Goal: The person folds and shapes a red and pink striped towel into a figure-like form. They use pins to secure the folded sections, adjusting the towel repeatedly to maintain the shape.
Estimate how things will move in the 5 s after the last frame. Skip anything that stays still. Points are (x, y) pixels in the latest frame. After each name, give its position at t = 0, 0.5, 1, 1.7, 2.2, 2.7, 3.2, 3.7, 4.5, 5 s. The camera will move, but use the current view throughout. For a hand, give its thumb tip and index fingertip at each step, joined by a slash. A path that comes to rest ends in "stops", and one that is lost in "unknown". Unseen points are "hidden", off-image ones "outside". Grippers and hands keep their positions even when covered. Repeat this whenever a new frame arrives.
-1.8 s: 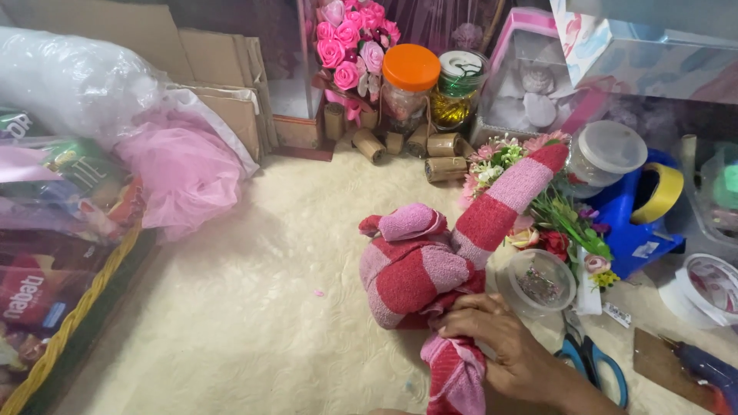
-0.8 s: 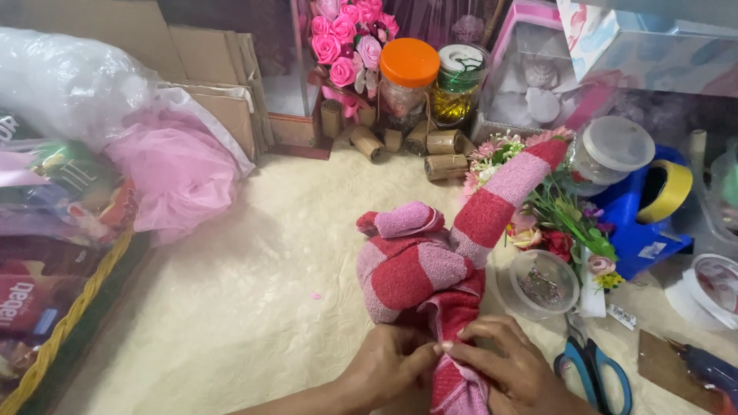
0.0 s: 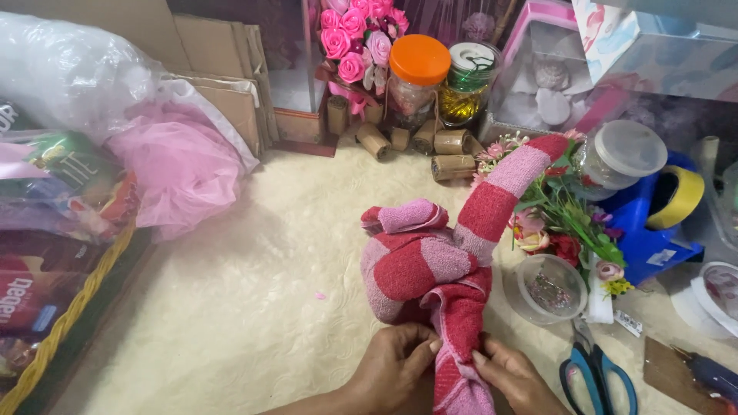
left hand: (439, 343)/(441, 355) (444, 349)/(447, 353) (443, 355)/(431, 371) (436, 340)/(442, 339) (431, 333)/(433, 342) (426, 329)/(426, 336) (424, 318)/(420, 328) (438, 323)/(434, 326) (421, 322)/(421, 329) (457, 363)/(421, 356)
right hand: (471, 354)/(449, 336) (461, 369)/(447, 329) (468, 372)/(452, 345) (476, 371)/(459, 347) (476, 365)/(461, 336) (484, 346)/(472, 328) (483, 327)/(467, 306) (463, 339)/(447, 316) (465, 336)/(451, 309) (467, 331)/(455, 300)

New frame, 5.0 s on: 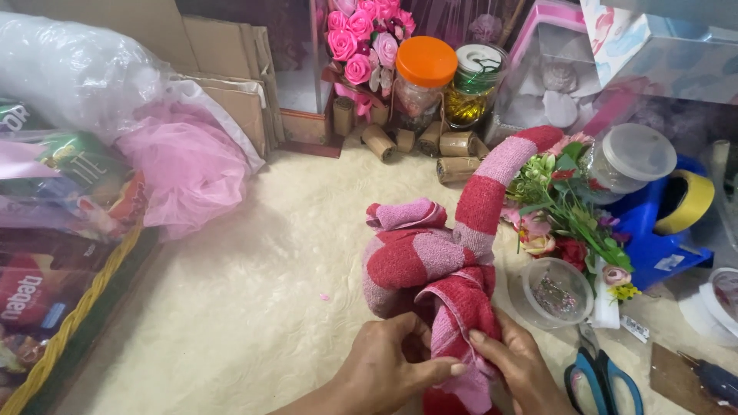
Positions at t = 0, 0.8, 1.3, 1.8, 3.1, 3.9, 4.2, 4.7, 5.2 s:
left hand: (461, 363)/(425, 356) (433, 333)/(436, 351) (443, 358)/(423, 356) (434, 359)/(423, 360) (436, 314)/(467, 296) (453, 315)/(453, 293) (446, 307)/(446, 300) (445, 307)/(448, 294) (437, 312)/(451, 293)
right hand: (471, 332)/(459, 301) (479, 343)/(467, 300) (483, 350)/(462, 300) (486, 353)/(470, 298) (486, 350)/(471, 309) (486, 321)/(467, 298) (511, 302)/(493, 299) (473, 332)/(457, 289) (473, 309)/(451, 284)

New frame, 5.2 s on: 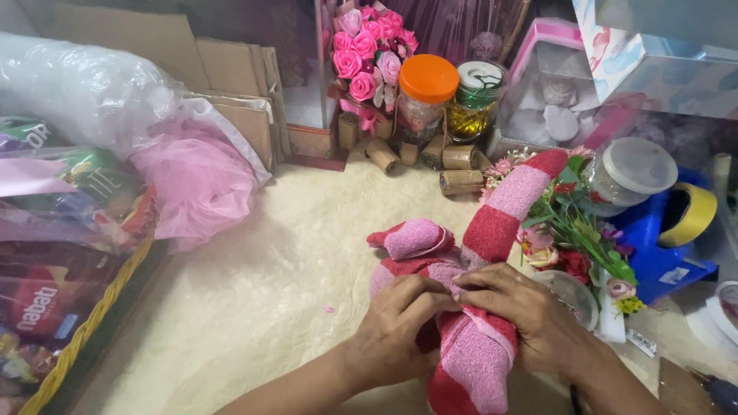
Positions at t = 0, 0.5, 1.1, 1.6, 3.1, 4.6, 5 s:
left hand: (443, 325)/(456, 306) (428, 310)/(448, 302) (440, 311)/(451, 292) (443, 308)/(439, 292) (422, 310)/(444, 272) (449, 331)/(456, 315) (444, 336)/(456, 299)
right hand: (478, 322)/(456, 296) (488, 309)/(464, 291) (513, 317)/(508, 300) (502, 377)/(479, 361) (537, 371)/(546, 370) (482, 339)/(459, 317) (476, 310)/(456, 292)

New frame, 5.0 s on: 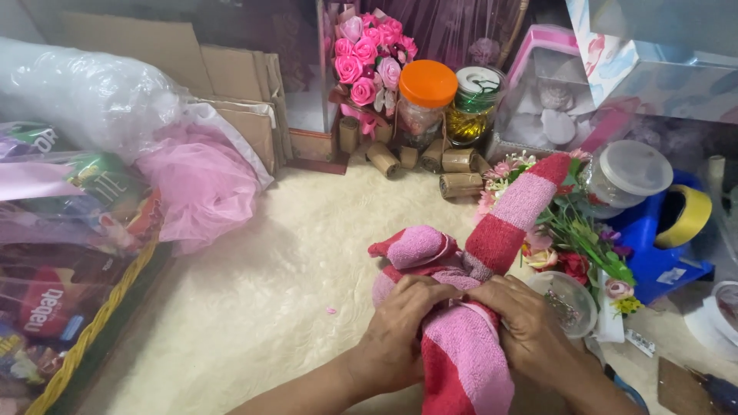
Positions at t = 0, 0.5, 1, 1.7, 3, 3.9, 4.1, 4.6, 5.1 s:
red and pink striped towel: (458, 296) (460, 299) (461, 299) (457, 294) (458, 294) (456, 285) (456, 285) (458, 297) (476, 317)
left hand: (446, 333)/(457, 297) (443, 336)/(451, 320) (449, 327)/(454, 317) (431, 319)/(448, 302) (437, 312)/(447, 289) (434, 299)/(450, 275) (435, 301)/(451, 274) (445, 320)/(460, 297) (483, 352)/(496, 347)
right hand: (477, 308)/(457, 291) (484, 319)/(461, 316) (484, 332)/(464, 327) (480, 322)/(462, 288) (510, 338)/(495, 313) (526, 362)/(504, 338) (522, 323)/(496, 318) (492, 357)/(492, 344) (510, 326)/(490, 286)

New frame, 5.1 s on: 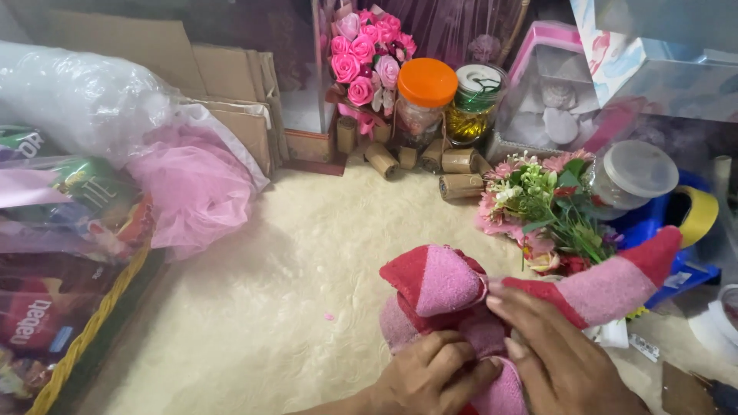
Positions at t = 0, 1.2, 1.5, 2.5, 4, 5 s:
red and pink striped towel: (475, 329) (475, 329) (456, 301) (459, 316) (462, 297) (456, 297)
left hand: (482, 365)/(496, 360) (485, 363)/(494, 351) (444, 329)/(461, 303) (450, 337)/(457, 330) (506, 411)/(489, 397) (462, 397)/(478, 396)
right hand: (511, 338)/(490, 297) (487, 286)/(482, 211) (542, 326)/(511, 300) (495, 359)/(476, 319) (501, 370)/(496, 360) (490, 347)/(478, 346)

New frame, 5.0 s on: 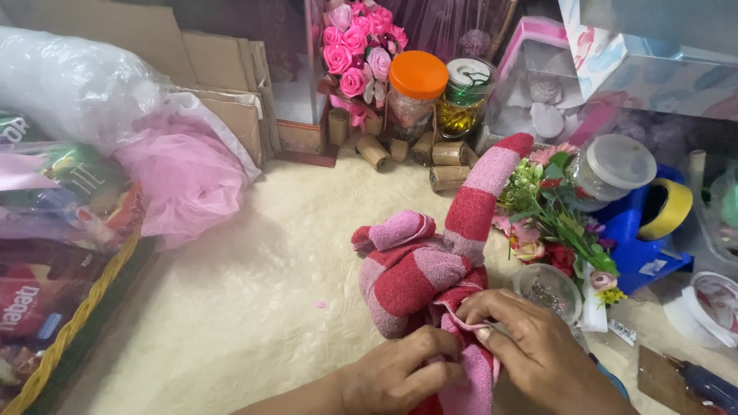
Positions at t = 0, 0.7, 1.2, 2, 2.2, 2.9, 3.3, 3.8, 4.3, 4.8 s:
red and pink striped towel: (444, 281) (431, 275) (431, 275) (428, 272) (428, 273) (434, 278) (433, 278) (433, 275) (433, 274) (445, 287)
left hand: (449, 375)/(464, 375) (417, 314)/(433, 322) (420, 310)/(432, 314) (410, 299)/(414, 298) (395, 292)/(408, 290) (419, 305)/(421, 304) (410, 302)/(410, 304) (409, 302)/(409, 304) (413, 323)/(425, 312) (429, 342)/(438, 335)
right hand: (477, 329)/(465, 328) (465, 315)/(455, 318) (453, 300)/(449, 308) (477, 313)/(446, 281) (459, 337)/(441, 293) (452, 317)/(439, 307) (457, 311)/(436, 299) (487, 312)/(478, 305) (469, 332)/(439, 312) (443, 343)/(445, 341)

